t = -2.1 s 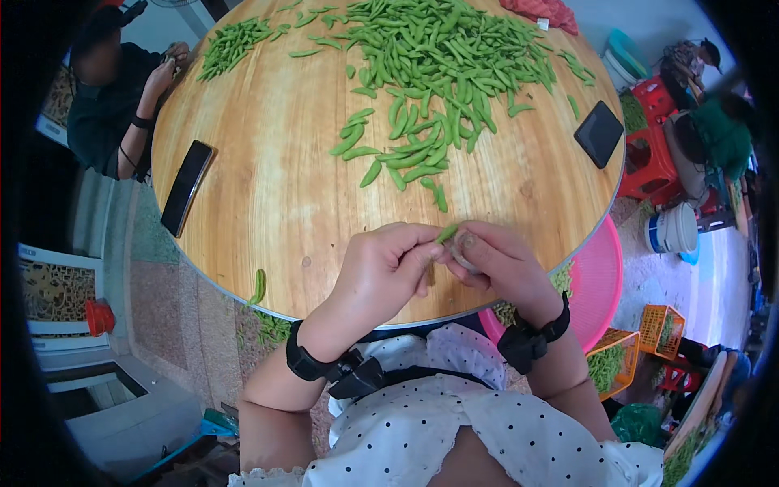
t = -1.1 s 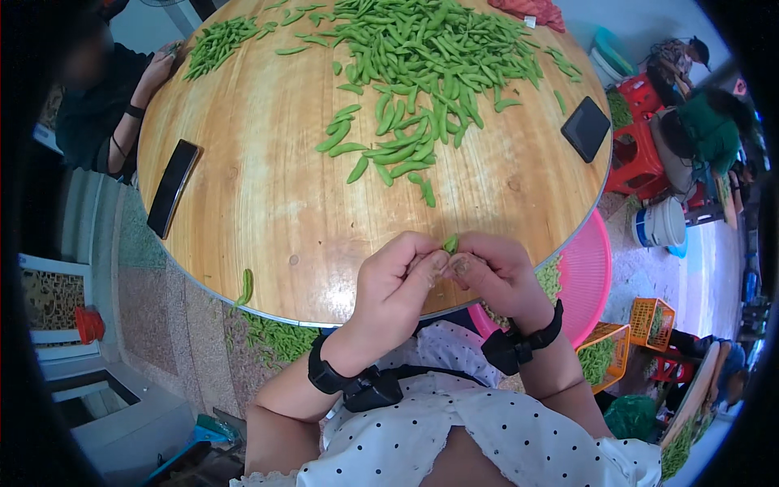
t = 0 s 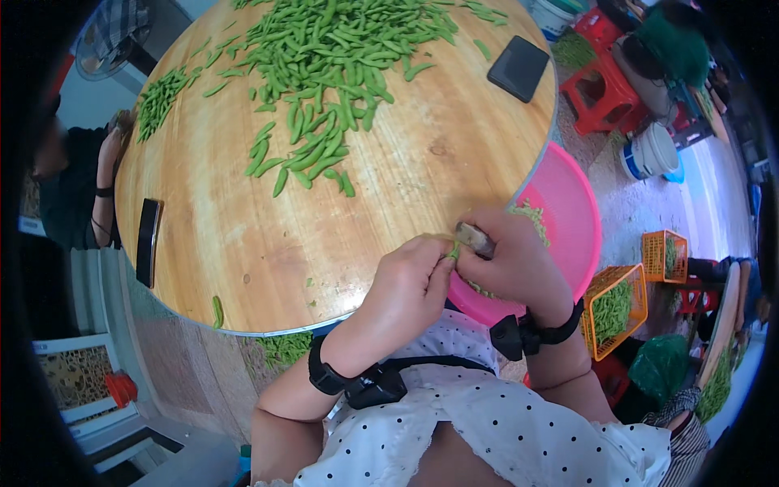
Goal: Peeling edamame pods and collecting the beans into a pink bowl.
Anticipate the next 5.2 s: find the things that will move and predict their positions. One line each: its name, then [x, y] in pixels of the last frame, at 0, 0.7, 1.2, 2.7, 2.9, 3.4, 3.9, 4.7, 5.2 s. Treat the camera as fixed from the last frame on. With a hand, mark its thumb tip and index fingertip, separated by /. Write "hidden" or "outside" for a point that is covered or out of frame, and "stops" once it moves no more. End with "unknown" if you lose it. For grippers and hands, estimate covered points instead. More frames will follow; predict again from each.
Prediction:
green edamame pod: [454, 252] [499, 261] hidden hidden hidden hidden hidden hidden hidden
green edamame pod: [269, 166] [269, 166] [269, 166] [294, 213] [305, 228] [329, 230] [341, 232] [388, 241] [491, 254]
left hand: [450, 260]/[454, 250] [495, 265]/[503, 246] [490, 272]/[498, 249] [294, 224]/[283, 197] [314, 240]/[317, 218] [333, 255]/[329, 231] [341, 255]/[337, 230] [372, 248]/[378, 245] [480, 263]/[482, 255]
right hand: [466, 251]/[474, 240] [506, 277]/[509, 258] [502, 271]/[497, 248] [371, 212]/[366, 219] [333, 222]/[338, 245] [339, 228]/[352, 252] [347, 232]/[357, 254] [407, 240]/[412, 228] [500, 260]/[507, 252]

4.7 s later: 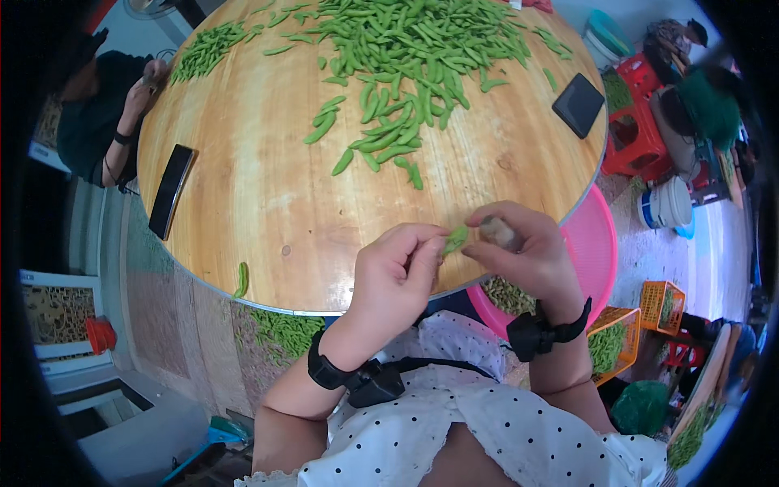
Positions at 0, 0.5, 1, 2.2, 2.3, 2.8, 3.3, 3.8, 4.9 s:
green edamame pod: [455, 240] [539, 270] [556, 282] hidden hidden hidden hidden hidden hidden
green edamame pod: [321, 128] [321, 128] [321, 128] [363, 153] [401, 180] [439, 221] [450, 222] [460, 218] [540, 278]
left hand: [437, 244]/[442, 242] [524, 276]/[527, 269] [541, 287]/[547, 269] [355, 166]/[355, 162] [388, 197]/[397, 188] [428, 240]/[426, 228] [439, 245]/[436, 229] [448, 240]/[446, 227] [526, 285]/[523, 286]
right hand: [474, 242]/[478, 232] [540, 276]/[546, 270] [554, 290]/[560, 279] [539, 225]/[524, 229] [497, 216]/[479, 228] [455, 224]/[450, 247] [469, 224]/[454, 244] [467, 226]/[463, 241] [575, 276]/[578, 263]

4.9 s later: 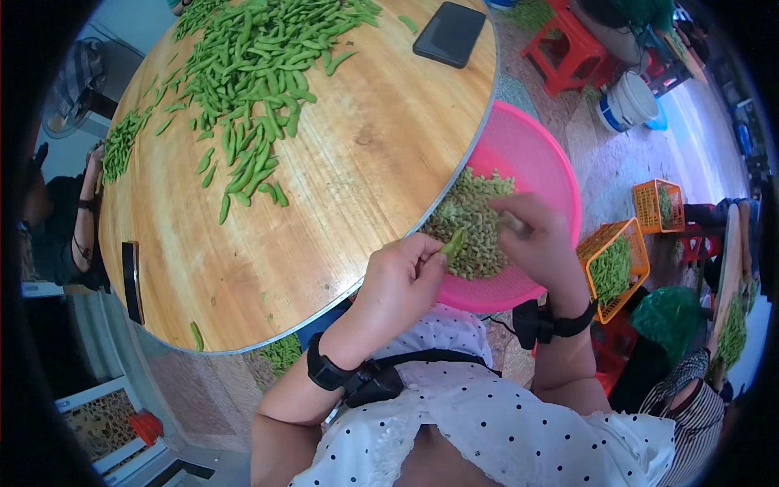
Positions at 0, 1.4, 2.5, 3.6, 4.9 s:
green edamame pod: [209, 175] [209, 175] [237, 224] [284, 262] [334, 279]
left hand: [441, 257]/[442, 259] [435, 283]/[434, 282] [235, 227]/[238, 217] [294, 273]/[290, 261] [326, 278]/[335, 284]
right hand: [500, 227]/[500, 211] [479, 266]/[478, 257] [306, 229]/[309, 226] [287, 249]/[300, 276] [345, 280]/[343, 261]

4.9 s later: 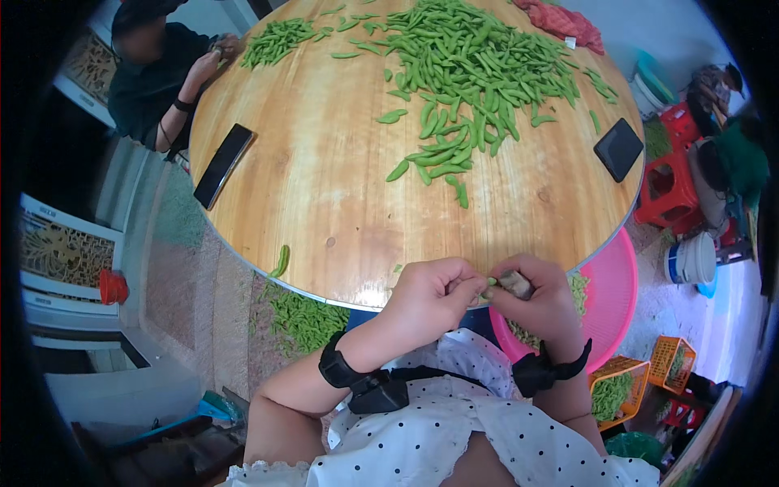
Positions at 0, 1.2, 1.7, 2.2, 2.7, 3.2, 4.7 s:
green edamame pod: [393, 113] hidden [477, 255] [473, 258] [477, 257] [495, 285] hidden
green edamame pod: [387, 119] [387, 119] [387, 119] [387, 119] [387, 119] [387, 119] [492, 257]
left hand: [479, 284]/[479, 292] [393, 141]/[393, 134] [470, 266]/[475, 257] [466, 268]/[466, 261] [464, 254]/[471, 255] [484, 289]/[485, 289] [483, 265]/[486, 257]
right hand: [494, 293]/[498, 278] [595, 263]/[587, 261] [497, 245]/[482, 273] [484, 251]/[475, 278] [481, 273]/[482, 271] [512, 290]/[518, 281] [511, 247]/[494, 271]

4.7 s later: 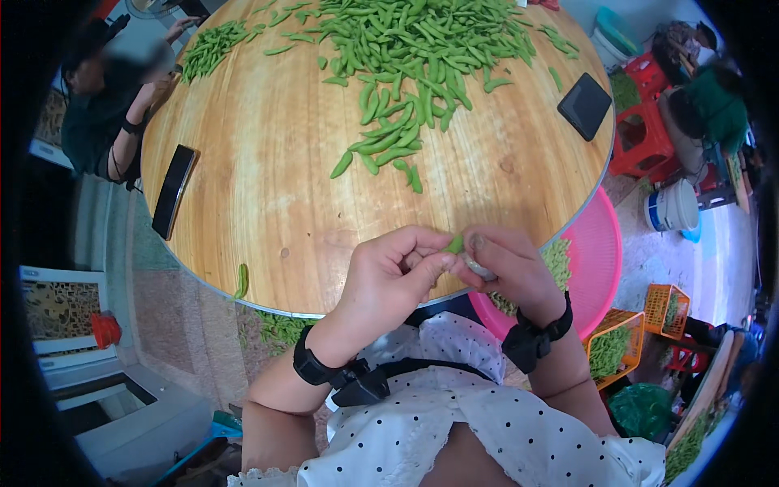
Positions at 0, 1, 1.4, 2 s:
green edamame pod: [455, 245] [450, 254] [469, 267] hidden
left hand: [446, 255]/[449, 245] [435, 246]/[443, 250] [462, 258]/[468, 262] [325, 268]/[318, 254]
right hand: [474, 234]/[460, 261] [451, 277]/[458, 273] [474, 263]/[489, 263] [589, 275]/[585, 266]

